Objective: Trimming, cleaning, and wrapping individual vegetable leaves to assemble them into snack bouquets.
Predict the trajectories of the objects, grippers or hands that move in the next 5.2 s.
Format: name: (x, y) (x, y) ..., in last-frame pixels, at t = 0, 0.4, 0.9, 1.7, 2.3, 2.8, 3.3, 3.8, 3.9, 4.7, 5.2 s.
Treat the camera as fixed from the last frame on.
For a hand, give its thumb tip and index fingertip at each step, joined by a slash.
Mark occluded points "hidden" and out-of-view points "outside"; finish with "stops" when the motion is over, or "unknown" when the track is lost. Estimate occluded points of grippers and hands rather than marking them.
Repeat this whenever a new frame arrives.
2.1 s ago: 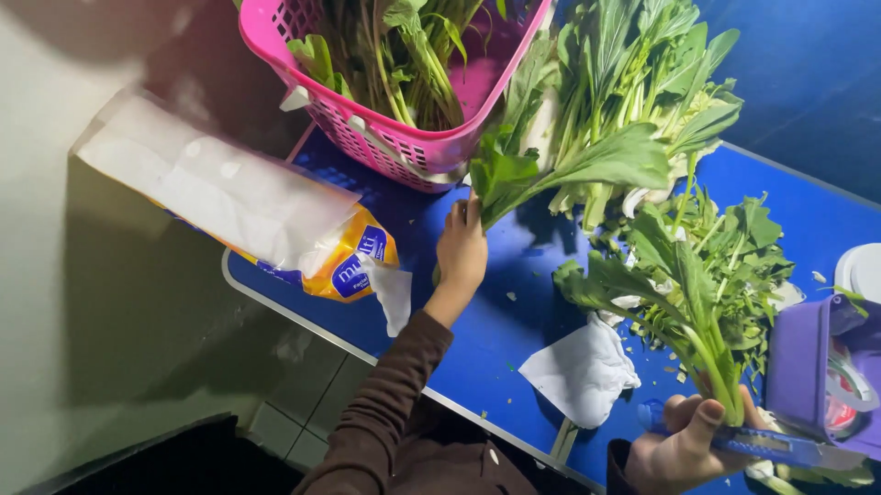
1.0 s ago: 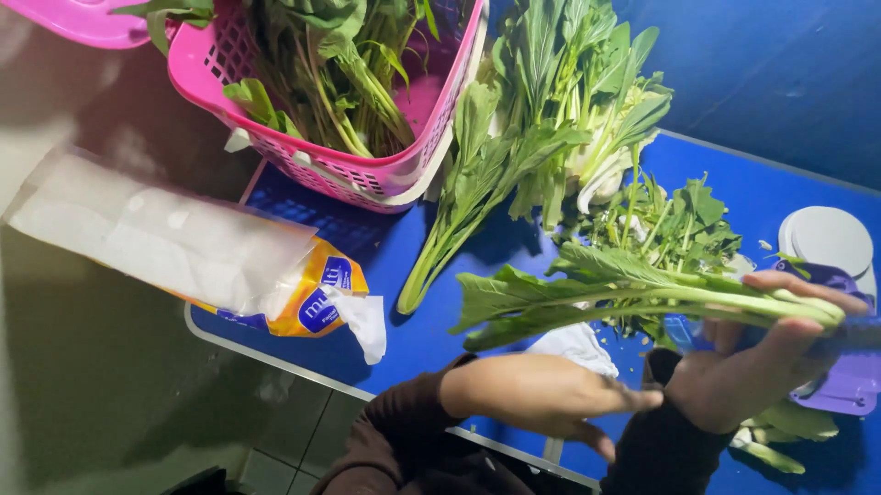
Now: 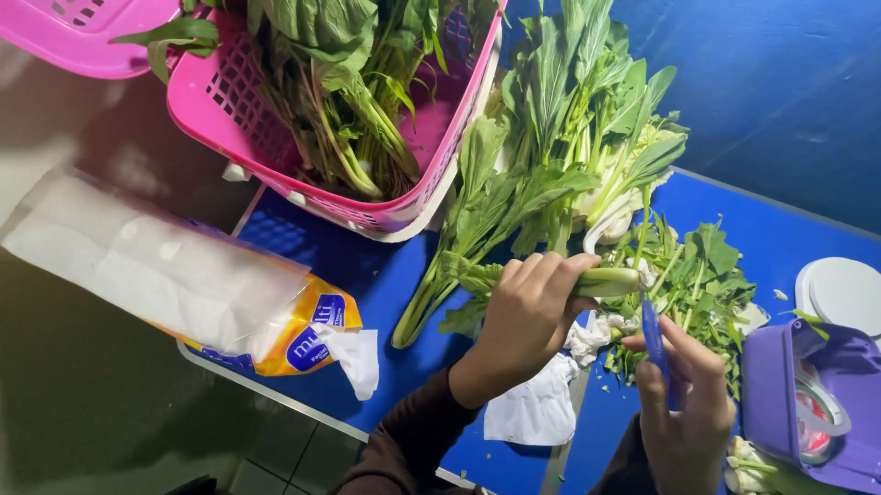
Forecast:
leafy green bunch with thick base: (537, 283) (527, 280) (533, 282) (548, 279) (521, 261) (522, 261) (524, 259) (537, 268) (539, 276) (553, 303) (532, 300)
blue utility knife: (654, 344) (637, 327) (645, 324) (663, 301) (721, 293) (703, 328) (680, 320) (665, 317) (657, 320) (647, 337) (645, 341)
bare green stalk: hidden hidden hidden hidden hidden hidden hidden hidden hidden (577, 259) (615, 249)
left hand: (595, 294)/(595, 261) (589, 276)/(582, 255) (591, 284)/(591, 263) (547, 271)/(564, 257) (571, 261)/(575, 244) (578, 265)/(586, 240) (580, 261)/(587, 237) (599, 289)/(616, 266) (610, 299)/(621, 281) (602, 282)/(573, 272) (620, 324)/(641, 274)
right hand: (647, 362)/(667, 326) (632, 348)/(647, 319) (637, 342)/(652, 315) (651, 309)/(656, 291) (719, 302)/(729, 282) (723, 311)/(789, 273) (703, 303)/(750, 263) (649, 325)/(713, 269) (619, 307)/(700, 267) (599, 314)/(621, 298) (610, 316)/(622, 297)

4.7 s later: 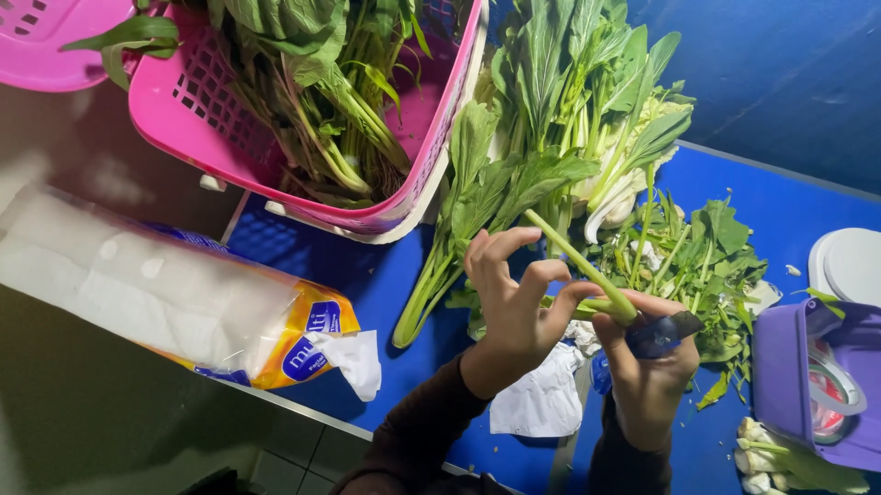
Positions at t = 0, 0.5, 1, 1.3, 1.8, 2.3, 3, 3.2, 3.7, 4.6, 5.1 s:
leafy green bunch with thick base: (551, 305) (528, 305) (532, 299) (508, 285) (553, 295) (545, 302) (504, 258) (464, 245) (541, 256) (482, 270) (482, 270)
blue utility knife: (651, 340) (648, 344) (694, 343) (781, 345) (662, 342) (663, 344) (636, 345) (653, 343) (755, 402) (692, 397) (596, 362)
bare green stalk: (574, 258) (614, 246) (715, 265) (713, 242) hidden hidden hidden hidden hidden hidden hidden
single green leaf with stem: hidden hidden hidden hidden hidden hidden (562, 337) (554, 335) (712, 362) (613, 382) (480, 310)
left hand: (601, 285)/(570, 275) (621, 332)/(642, 277) (618, 322)/(628, 290) (588, 305)/(602, 279) (608, 335)/(632, 291) (603, 318)/(631, 290) (551, 276)/(588, 270) (473, 245)/(515, 229) (592, 383)/(579, 391) (576, 384)/(595, 347) (517, 318)/(531, 290)
right hand: (599, 316)/(623, 297) (611, 319)/(624, 296) (695, 308)/(680, 302) (758, 297)/(818, 278) (620, 322)/(645, 306) (630, 313)/(642, 310) (594, 328)/(602, 318) (608, 323)/(610, 315) (851, 383)/(845, 354) (650, 361)/(653, 362) (566, 366)/(572, 348)

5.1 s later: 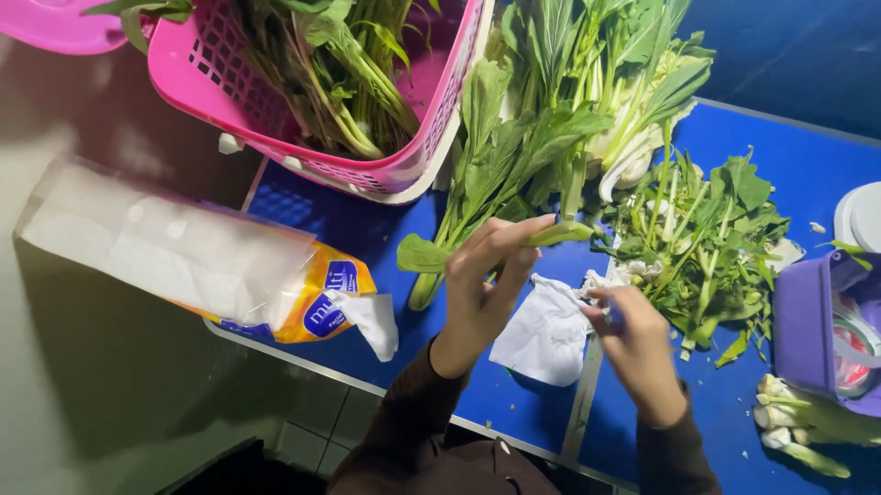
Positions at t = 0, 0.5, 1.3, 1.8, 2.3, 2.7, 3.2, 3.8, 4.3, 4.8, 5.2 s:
blue utility knife: (611, 313) (596, 346) hidden hidden (671, 252) (654, 255) (664, 280) (657, 255) (673, 268) (696, 294) (670, 267)
white tissue sheet: (544, 334) (538, 340) (535, 356) (538, 356) (605, 223) (603, 194) (625, 187) (597, 193) (603, 204) (615, 227) (611, 211)
single green leaf with stem: (496, 245) (517, 223) (518, 215) (517, 214) (525, 231) (534, 229) (539, 232) (524, 236) (531, 243) stops
left hand: (532, 251)/(546, 222) (534, 231)/(547, 210) (530, 220)/(543, 199) (534, 220)/(549, 204) (563, 232)/(564, 220) (569, 229)/(571, 212) (574, 227)/(577, 213) (572, 230)/(577, 217) (583, 241)/(585, 232) (572, 239)/(576, 224) (586, 246)/(600, 221)
right hand: (581, 318)/(587, 302) (573, 337)/(573, 319) (553, 345)/(565, 330) (550, 346)/(566, 335) (637, 227)/(642, 229) (611, 237)/(655, 187) (611, 245)/(668, 207) (607, 226)/(631, 201) (641, 237)/(648, 210) (644, 242)/(670, 240) (630, 226)/(647, 231)

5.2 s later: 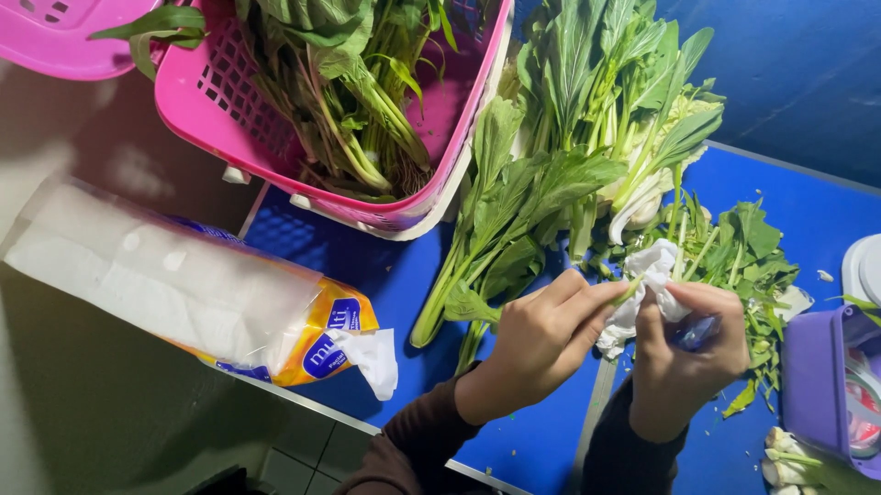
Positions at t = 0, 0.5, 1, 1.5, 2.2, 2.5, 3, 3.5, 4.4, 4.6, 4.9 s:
blue utility knife: (697, 333) (693, 344) (724, 350) (680, 323) (717, 328) (678, 330) (722, 335) (682, 342) stops
white tissue sheet: (647, 286) (651, 287) (661, 292) (632, 294) (656, 301) (635, 295) (659, 304) (620, 315) (631, 307) stops
single green leaf with stem: (553, 302) (559, 301) (553, 295) (555, 300) (554, 298) (551, 305) (545, 294) (549, 294) (565, 305) (571, 300) (579, 301)
left hand: (609, 306)/(625, 282) (601, 309)/(627, 285) (587, 295)/(605, 274) (605, 306)/(610, 281) (596, 295)/(603, 294) (604, 304)/(611, 290) (582, 290)/(592, 281) (594, 296)/(601, 274) (603, 301)/(624, 265) (597, 293)/(617, 267) (597, 303)/(621, 281)
right hand: (654, 286)/(671, 293) (643, 298)/(667, 305) (679, 292)/(699, 303) (644, 295)/(654, 285) (684, 301)/(683, 284) (631, 298)/(649, 282) (692, 294)/(690, 285) (625, 322)/(642, 307) (626, 301)/(646, 294) (620, 303)/(641, 290) (623, 296)/(645, 301)

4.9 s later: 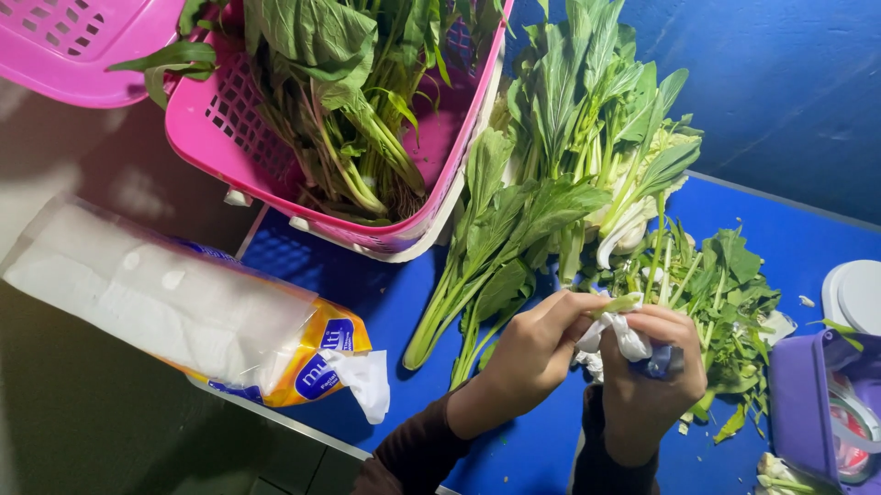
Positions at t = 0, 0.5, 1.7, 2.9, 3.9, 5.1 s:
blue utility knife: (659, 360) (672, 364) (698, 357) (680, 368) (724, 367) (654, 352)
white tissue sheet: (615, 330) (623, 330) (631, 321) (621, 326) (687, 328) (532, 399)
single green leaf with stem: (567, 322) (557, 323) (545, 287) (579, 316) (574, 351) (550, 316)
left hand: (584, 324)/(606, 303) (575, 334)/(612, 307) (541, 271)/(545, 260) (596, 327)/(602, 284) (613, 353)/(638, 325) (584, 312)/(602, 309)
right hand: (609, 317)/(630, 323) (627, 311)/(647, 321) (658, 319)/(674, 315) (625, 325)/(649, 324) (679, 305)/(707, 331) (654, 357)/(651, 325)

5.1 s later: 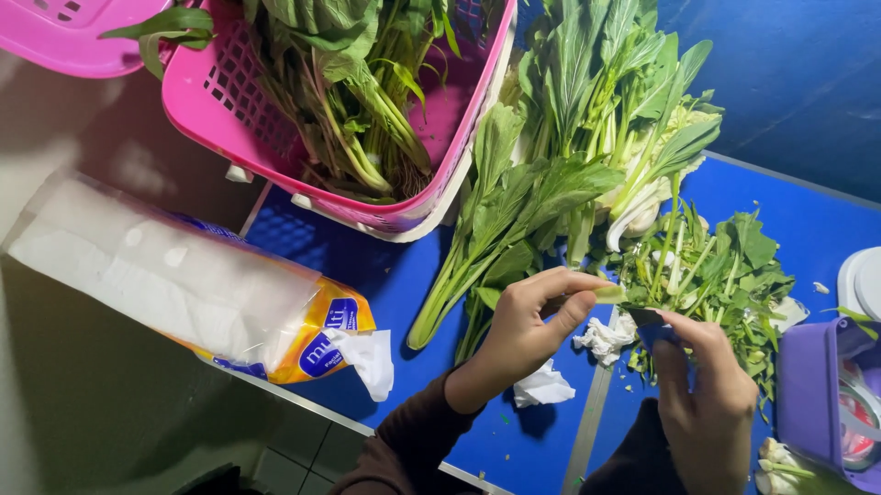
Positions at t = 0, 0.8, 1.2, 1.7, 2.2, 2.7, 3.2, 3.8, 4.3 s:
blue utility knife: (663, 337) (627, 339) (622, 330) (623, 330) (637, 338) (720, 306) (718, 303) (696, 365) hidden
single green leaf with stem: (557, 298) (542, 290) (539, 289) (543, 294) (547, 304) (546, 303) (549, 304) (563, 325) hidden
left hand: (594, 295)/(612, 292) (583, 288)/(589, 294) (580, 286)/(584, 298) (586, 294)/(592, 305) (599, 310)/(599, 322) (599, 308)/(600, 321) (602, 309)/(608, 317) (625, 345)/(639, 312) (553, 325)/(567, 289)
right hand: (663, 342)/(662, 310) (624, 348)/(614, 335) (620, 338)/(616, 336) (620, 333)/(618, 336) (621, 338)/(618, 298) (712, 305)/(749, 264) (717, 313)/(748, 256) (641, 349)/(654, 326) unknown

